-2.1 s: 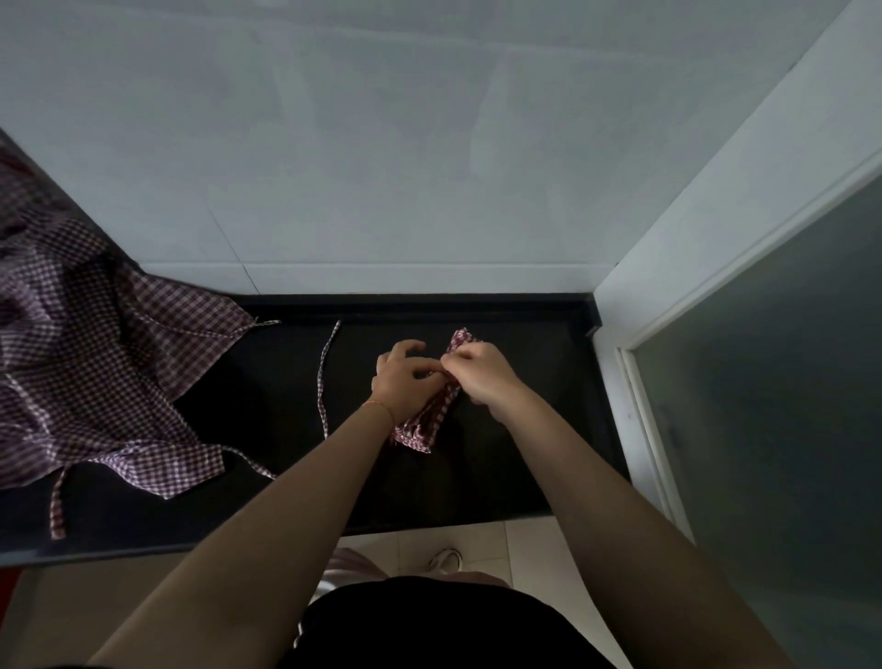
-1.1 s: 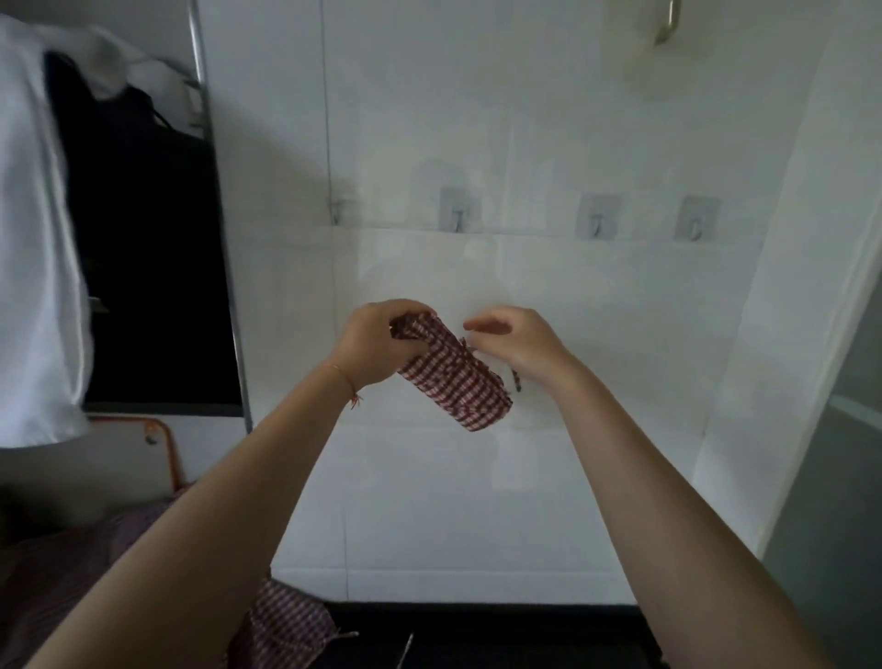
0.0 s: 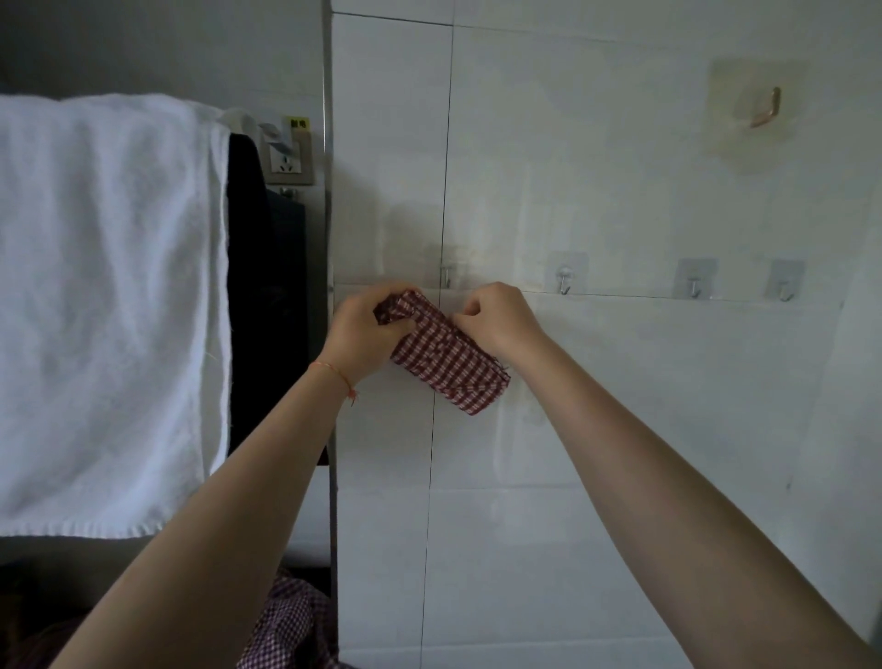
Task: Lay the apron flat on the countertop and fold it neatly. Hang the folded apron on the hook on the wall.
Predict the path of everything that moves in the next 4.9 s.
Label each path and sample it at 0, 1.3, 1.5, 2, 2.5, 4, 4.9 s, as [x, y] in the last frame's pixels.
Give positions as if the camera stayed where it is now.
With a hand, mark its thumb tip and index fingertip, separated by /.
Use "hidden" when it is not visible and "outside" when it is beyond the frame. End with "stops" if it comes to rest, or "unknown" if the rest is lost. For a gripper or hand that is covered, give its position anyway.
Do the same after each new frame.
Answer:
rolled red checkered apron: [442, 352] [440, 324] [439, 326] [437, 328] [446, 340] stops
red checkered apron with zip pocket: [287, 624] [287, 624] [287, 624] [287, 624] [287, 624] outside outside
left hand: [412, 319]/[416, 287] [403, 289]/[396, 262] [403, 291]/[392, 264] [416, 323]/[416, 308] [387, 593]/[386, 598] outside/[332, 609] [534, 576]/[528, 567]
right hand: [457, 317]/[473, 337] [459, 280]/[450, 279] [465, 294]/[451, 293] [449, 326]/[481, 309] [459, 606]/[454, 626] outside [668, 544]/[694, 564]

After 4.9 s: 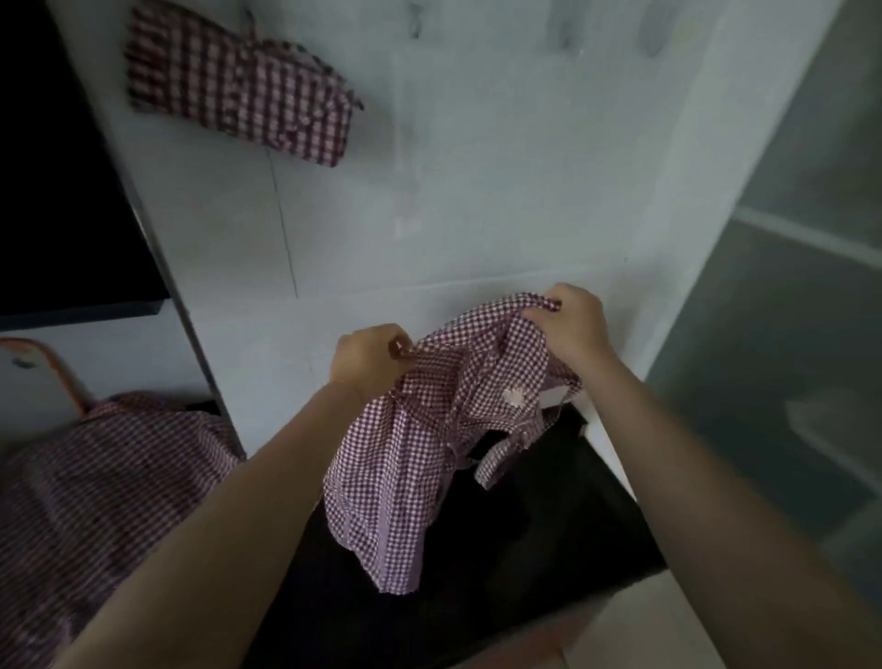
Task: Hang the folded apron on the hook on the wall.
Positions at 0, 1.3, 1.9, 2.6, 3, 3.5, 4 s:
red checkered apron with zip pocket: [434, 407] [535, 479] [482, 484] [495, 514] [487, 516] [481, 527] [480, 528]
left hand: [412, 354]/[407, 349] [449, 487]/[420, 492] [465, 521]/[439, 504] [420, 623]/[392, 548] [485, 579]/[434, 534] [457, 587]/[420, 543] [419, 549]/[397, 515]
right hand: [524, 308]/[543, 320] [581, 433]/[582, 434] [524, 502]/[523, 480] [594, 412]/[613, 404] [535, 527]/[526, 510] [542, 553]/[535, 531] [505, 490]/[504, 471]

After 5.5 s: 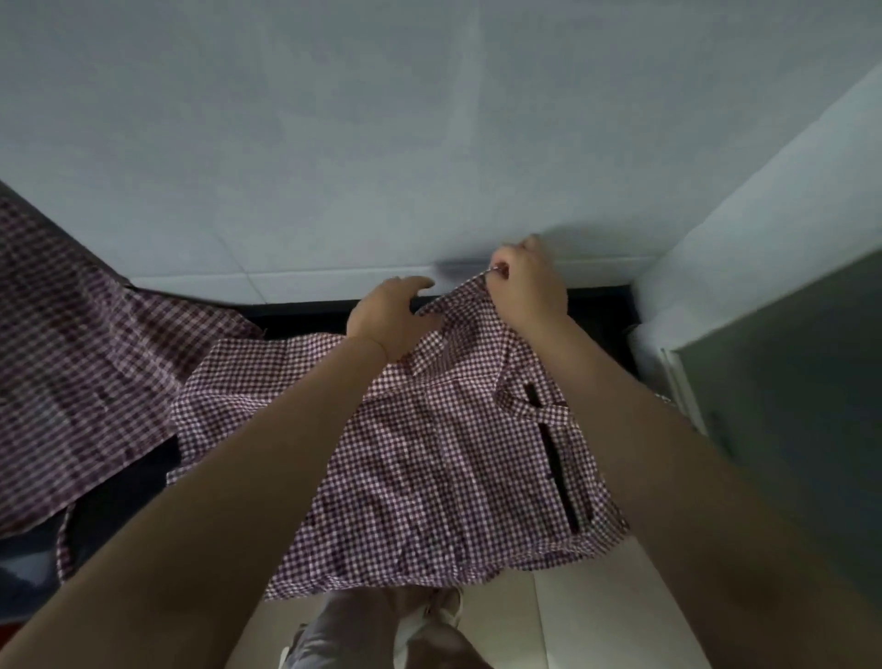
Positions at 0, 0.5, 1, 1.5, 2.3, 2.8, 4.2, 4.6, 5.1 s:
red checkered apron with zip pocket: [420, 455] [456, 434] [469, 449] [526, 537] [554, 503] [491, 303] [337, 476] [384, 445] [398, 457]
left hand: [438, 312]/[427, 288] [411, 269]/[411, 276] [334, 218]/[329, 247] [551, 369]/[534, 291] [464, 307]/[452, 215] [264, 2]/outside [273, 391]/[277, 390] [320, 349]/[326, 348] [335, 377]/[334, 384]
right hand: [495, 268]/[495, 272] [594, 241]/[586, 247] [657, 239]/[663, 230] [661, 252]/[642, 229] [691, 141]/[654, 154] outside [373, 373]/[385, 374] [608, 326]/[658, 315] [470, 362]/[473, 367]

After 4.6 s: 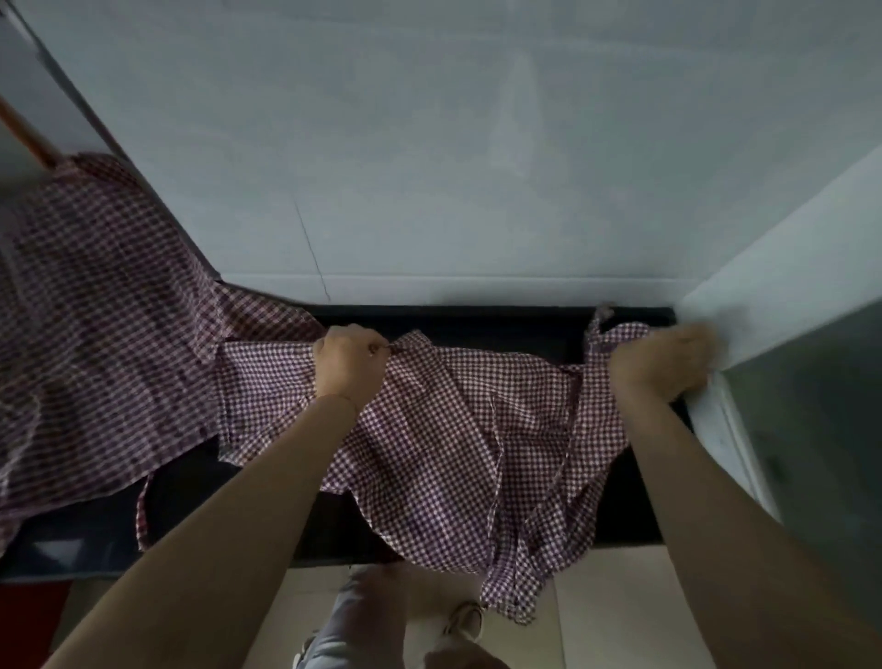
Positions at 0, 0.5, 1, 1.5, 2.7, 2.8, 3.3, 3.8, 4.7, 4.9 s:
red checkered apron with zip pocket: [434, 441] [446, 455] [470, 456] [466, 444] [483, 409] [486, 406] [477, 434] [491, 442] [530, 415] [526, 411]
left hand: [380, 349]/[385, 348] [393, 375]/[391, 382] [435, 405]/[414, 399] [460, 344]/[456, 345] [473, 390]/[466, 375] [484, 437]/[469, 399] [472, 470]/[453, 458] [462, 416]/[472, 412] [397, 302]/[397, 303] [423, 309]/[413, 327]
right hand: [653, 341]/[702, 333] [517, 369]/[520, 373] [525, 397]/[536, 398] [483, 364]/[480, 359] [620, 283]/[608, 307] [610, 296]/[633, 275] [539, 457]/[544, 436] [528, 505]/[531, 509] [713, 331]/[697, 351] [639, 354]/[636, 362]

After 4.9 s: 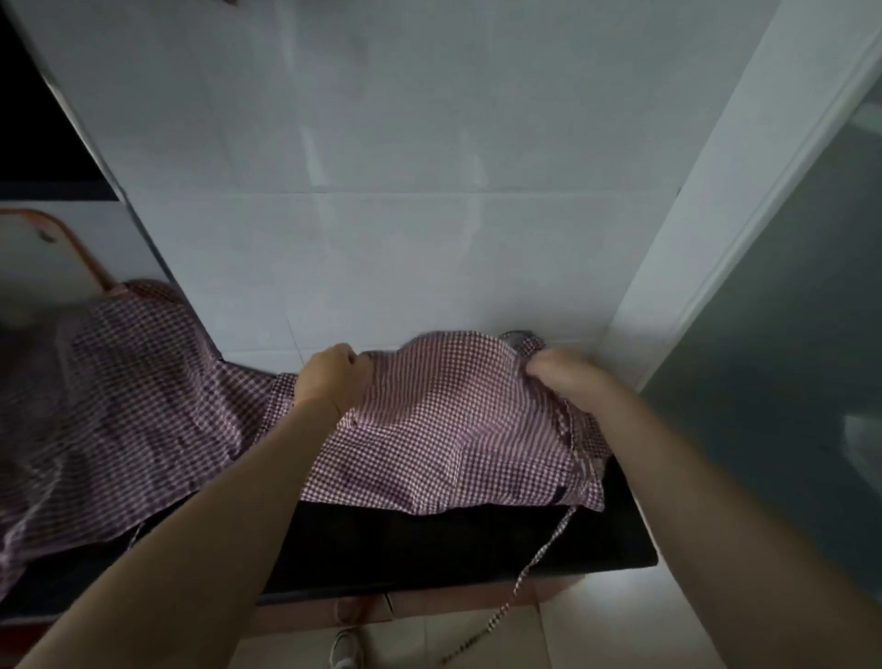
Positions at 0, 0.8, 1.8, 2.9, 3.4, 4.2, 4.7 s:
red checkered apron with zip pocket: [441, 428] [409, 473] [403, 500] [359, 474] [350, 484] [355, 490] [360, 468]
left hand: [360, 355]/[355, 370] [370, 467]/[362, 410] [338, 425]/[338, 422] [428, 469]/[402, 432] [424, 502]/[388, 441] [420, 475]/[389, 451] [423, 392]/[412, 367]
right hand: [517, 376]/[521, 386] [446, 450]/[453, 404] [458, 429]/[463, 425] [533, 472]/[543, 471] [556, 450]/[554, 434] [481, 481]/[484, 480] [505, 439]/[511, 455]

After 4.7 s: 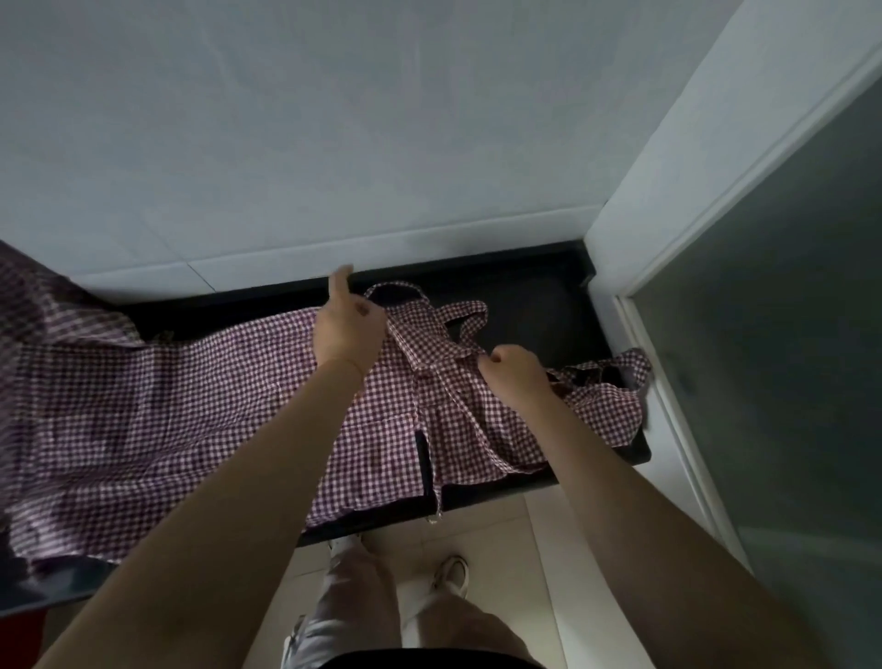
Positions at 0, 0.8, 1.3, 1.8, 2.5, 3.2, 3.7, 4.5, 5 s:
red checkered apron with zip pocket: [303, 414] [297, 417] [292, 423] [284, 434] [310, 428] [329, 415] [298, 417] [322, 412] [366, 417]
left hand: [373, 307]/[355, 273] [401, 402]/[377, 338] [404, 426]/[385, 354] [411, 372]/[402, 353] [423, 297]/[419, 323] [578, 394]/[564, 361] [458, 310]/[455, 335] [433, 446]/[391, 375] [417, 439]/[377, 391]
right hand: [483, 354]/[492, 374] [465, 310]/[457, 337] [443, 387]/[459, 372] [493, 337]/[514, 350] [621, 357]/[627, 344] [615, 297]/[617, 337] [638, 336]/[644, 336] [490, 435]/[495, 381] [458, 434]/[456, 387]

